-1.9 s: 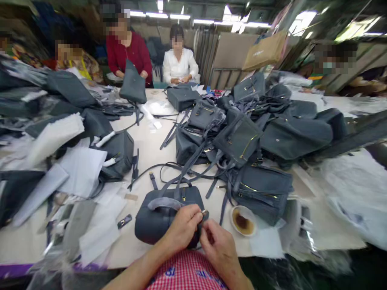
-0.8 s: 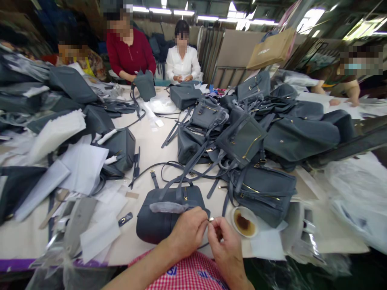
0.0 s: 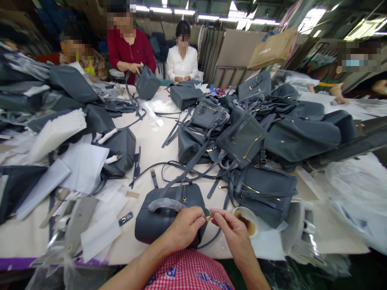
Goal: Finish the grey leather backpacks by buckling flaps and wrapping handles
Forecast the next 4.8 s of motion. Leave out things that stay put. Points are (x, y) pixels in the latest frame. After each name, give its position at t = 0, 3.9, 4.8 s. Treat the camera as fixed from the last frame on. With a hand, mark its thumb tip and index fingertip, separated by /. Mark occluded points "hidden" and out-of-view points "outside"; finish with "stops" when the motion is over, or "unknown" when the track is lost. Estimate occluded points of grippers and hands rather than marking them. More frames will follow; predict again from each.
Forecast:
left hand: (204, 219)/(199, 227) (167, 218)/(168, 218) (160, 240)/(163, 237)
right hand: (215, 215)/(211, 216) (173, 230)/(174, 256) unknown

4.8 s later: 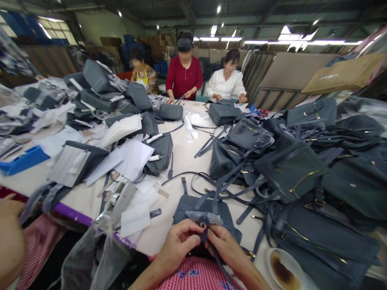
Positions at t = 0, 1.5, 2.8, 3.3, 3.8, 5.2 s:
left hand: (201, 238)/(203, 237) (207, 239)/(205, 232) (202, 239)/(204, 224) (203, 233)/(207, 240) (203, 234)/(206, 236) (213, 235)/(218, 233)

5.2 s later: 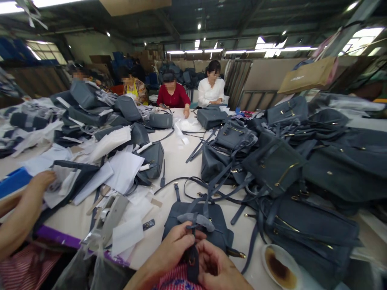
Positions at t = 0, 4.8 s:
right hand: (194, 280)/(195, 265) (302, 265)/(298, 264)

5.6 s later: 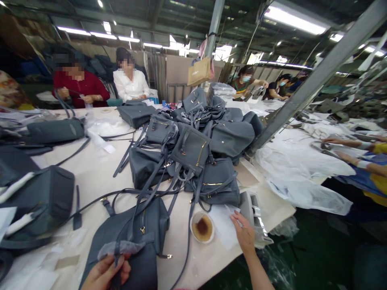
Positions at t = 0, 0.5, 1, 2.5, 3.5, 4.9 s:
white tissue paper sheet: (227, 226) (175, 241) (139, 277) outside outside (130, 275)
right hand: (233, 217)/(233, 217) (185, 247)/(181, 248) (152, 260)/(157, 227) outside/(116, 272) outside/(121, 274) (152, 279)/(160, 262)

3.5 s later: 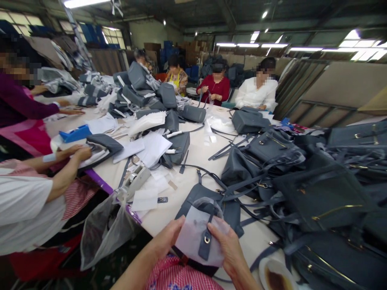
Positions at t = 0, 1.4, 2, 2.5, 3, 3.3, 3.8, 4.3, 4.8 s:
white tissue paper sheet: (201, 237) (222, 225) (233, 233) (231, 237) (230, 239) (222, 238) (213, 229) (203, 230) (203, 223)
left hand: (187, 219)/(197, 230) (229, 212)/(225, 210) (225, 211)/(220, 209) (224, 214)/(219, 212) (226, 228)/(223, 227) (223, 219)/(224, 220) (214, 219)/(217, 217) (207, 217)/(206, 213) (209, 213)/(211, 218)
right hand: (208, 224)/(211, 218) (234, 246)/(236, 243) (234, 247)/(234, 247) (227, 242)/(233, 246) (229, 244)/(227, 248) (225, 251)/(218, 247) (216, 258)/(208, 243) (211, 211)/(210, 220) (211, 210)/(209, 212)

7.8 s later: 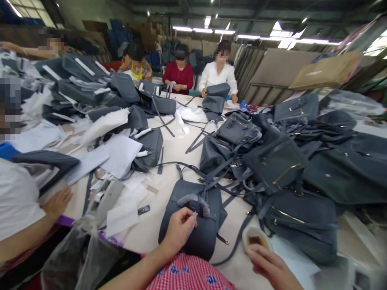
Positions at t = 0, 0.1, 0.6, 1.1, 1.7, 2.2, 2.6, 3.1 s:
white tissue paper sheet: (193, 221) (192, 219) (194, 222) (190, 233) (178, 243) (177, 251) (177, 249) (191, 234)
left hand: (196, 217)/(196, 224) (194, 219)/(195, 227) (189, 224)/(191, 229) (188, 232)/(192, 232) (188, 227)/(181, 225) (189, 236)/(190, 230) (184, 222)/(181, 222) (195, 210)/(195, 213)
right hand: (237, 244)/(237, 254) (218, 237)/(220, 247) (194, 223)/(200, 234) (192, 230)/(194, 239) (187, 224)/(188, 218) (191, 229)/(188, 213) (194, 228)/(190, 215) unknown

